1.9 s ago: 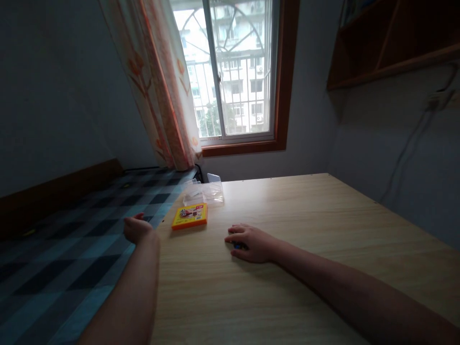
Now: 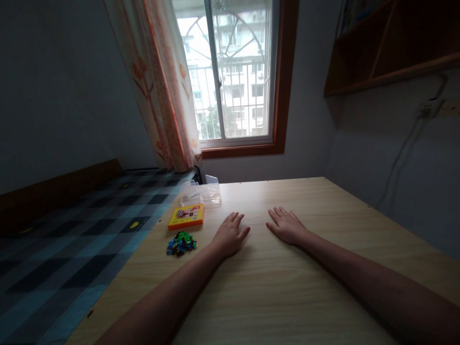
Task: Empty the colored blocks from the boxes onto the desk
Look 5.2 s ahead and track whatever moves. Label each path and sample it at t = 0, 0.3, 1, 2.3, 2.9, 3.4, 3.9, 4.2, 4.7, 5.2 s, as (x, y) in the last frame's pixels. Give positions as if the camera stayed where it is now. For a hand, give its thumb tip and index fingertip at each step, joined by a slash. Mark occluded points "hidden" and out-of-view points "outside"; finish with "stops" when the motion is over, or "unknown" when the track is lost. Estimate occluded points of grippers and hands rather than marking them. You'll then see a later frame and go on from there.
left hand: (247, 228)/(243, 216) (237, 226)/(234, 216) (232, 228)/(228, 216) (236, 233)/(233, 219) (251, 209)/(247, 202) (241, 195)/(238, 190) (247, 199)/(244, 195) (248, 200)/(246, 197) (244, 198)/(242, 198) (241, 198)/(239, 197)
right hand: (267, 223)/(269, 211) (270, 216)/(273, 206) (275, 211)/(279, 202) unknown

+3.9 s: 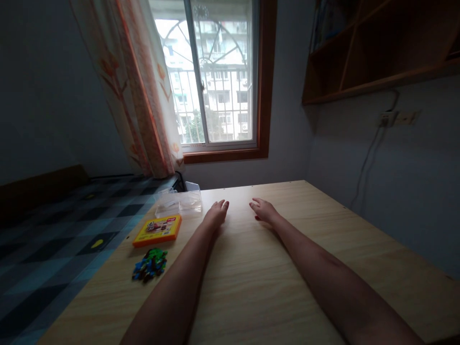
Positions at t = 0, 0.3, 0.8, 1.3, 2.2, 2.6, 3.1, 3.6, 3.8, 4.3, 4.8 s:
left hand: (230, 207)/(228, 203) (232, 208)/(230, 205) (227, 207)/(226, 206) (224, 207)/(223, 206) (223, 208)/(222, 207) (223, 208)/(222, 207) (221, 207)/(220, 206) (223, 207)/(224, 207) (220, 204)/(223, 204) (205, 199)/(221, 205) (221, 204)/(226, 205)
right hand: (251, 202)/(251, 201) (250, 203)/(250, 202) (263, 196)/(260, 197) (267, 195)/(262, 197) stops

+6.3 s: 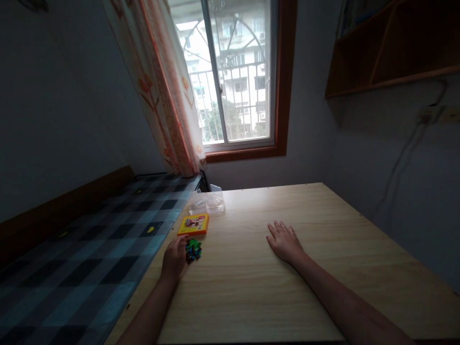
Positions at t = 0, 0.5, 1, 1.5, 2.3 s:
pile of small colored blocks: (190, 250) (192, 252) (193, 252) (195, 251) (222, 247)
left hand: (188, 237)/(189, 238) (189, 239)/(194, 240) (195, 241)/(196, 239) (199, 244)/(201, 239) (226, 249)/(230, 241)

